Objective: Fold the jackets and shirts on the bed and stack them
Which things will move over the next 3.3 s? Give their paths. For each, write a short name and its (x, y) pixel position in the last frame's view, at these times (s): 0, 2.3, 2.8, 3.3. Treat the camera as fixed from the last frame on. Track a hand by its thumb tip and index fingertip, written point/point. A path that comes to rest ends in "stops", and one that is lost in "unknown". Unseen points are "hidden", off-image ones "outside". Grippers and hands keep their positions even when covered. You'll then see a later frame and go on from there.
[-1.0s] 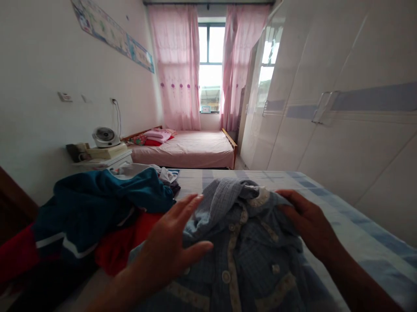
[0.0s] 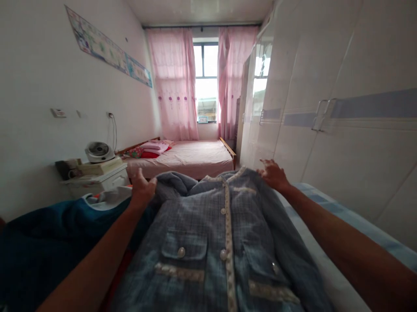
light blue tweed jacket: (222, 243) (239, 273) (238, 265) (237, 260)

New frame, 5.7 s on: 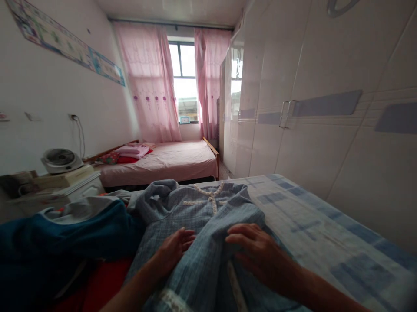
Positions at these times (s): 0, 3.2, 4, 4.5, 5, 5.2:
light blue tweed jacket: (205, 247) (217, 251) (214, 247) (209, 242) (209, 243) (212, 245)
left hand: (190, 225)/(199, 234) (198, 200)/(201, 187) (261, 194)/(254, 193) (237, 191)/(233, 195) (208, 223)/(203, 220) (208, 222)/(206, 225)
right hand: (241, 258)/(228, 249) (242, 217)/(234, 210) (273, 227)/(266, 221) (277, 229)/(268, 221) (268, 216)/(259, 211) (279, 214)/(270, 210)

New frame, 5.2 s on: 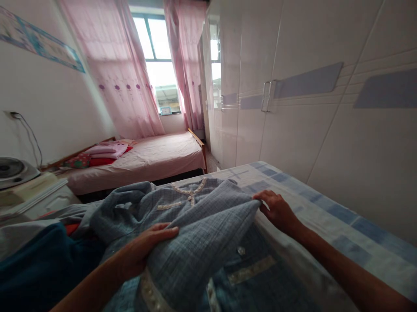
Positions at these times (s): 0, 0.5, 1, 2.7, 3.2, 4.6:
light blue tweed jacket: (195, 247) (192, 250) (188, 252) (177, 270) (171, 284) (187, 275)
right hand: (262, 208)/(252, 205) (235, 186)/(230, 184) (230, 178)/(226, 174) (217, 214)/(215, 201) (237, 261)/(229, 256) (257, 278)/(245, 259)

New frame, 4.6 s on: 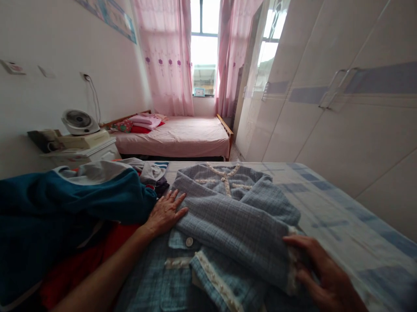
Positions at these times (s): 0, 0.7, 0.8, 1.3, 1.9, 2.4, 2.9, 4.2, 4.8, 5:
light blue tweed jacket: (225, 238) (229, 242) (230, 238) (230, 228) (227, 218) (232, 223) (248, 296) (237, 292) (245, 265) (234, 217)
left hand: (187, 208)/(186, 195) (197, 244)/(202, 236) (192, 241)/(198, 232) (222, 264)/(231, 239) (193, 171)/(192, 168) (169, 182)/(169, 173) outside/(126, 297) (133, 279)/(136, 272) (153, 247)/(159, 230) (164, 219)/(166, 212)
right hand: (299, 264)/(289, 245) (293, 239)/(282, 230) (294, 241)/(283, 236) (269, 191)/(265, 189) (254, 178)/(253, 172) (300, 184)/(299, 180) outside unknown

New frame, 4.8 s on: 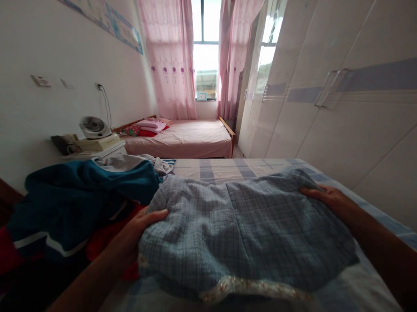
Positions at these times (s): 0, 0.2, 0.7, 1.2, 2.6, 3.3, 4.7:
light blue tweed jacket: (241, 230) (233, 199) (224, 209) (249, 195) (254, 198) (257, 196) (290, 164)
left hand: (169, 213)/(171, 205) (175, 198)/(176, 195) (180, 195)/(180, 195) (249, 163)/(250, 157) (231, 171)/(234, 169) (222, 173)/(227, 174) (224, 176)/(228, 175)
right hand: (300, 189)/(294, 192) (286, 171)/(284, 176) (224, 178)/(225, 168) (257, 188)/(250, 181) (260, 179)/(261, 172) (276, 179)/(271, 185) (286, 175)/(287, 175)

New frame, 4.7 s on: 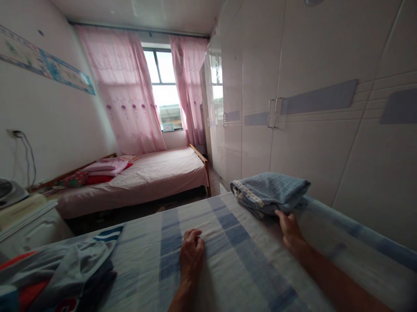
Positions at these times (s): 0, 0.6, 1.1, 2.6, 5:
teal and gray varsity jacket: (46, 286) (46, 286) (46, 286) outside outside
left hand: (197, 238)/(202, 233) (197, 239)/(204, 236) (173, 283)/(176, 270) unknown
right hand: (273, 214)/(272, 210) (250, 264)/(247, 244) (257, 269)/(247, 253) (256, 264)/(252, 247) (316, 238)/(305, 229)

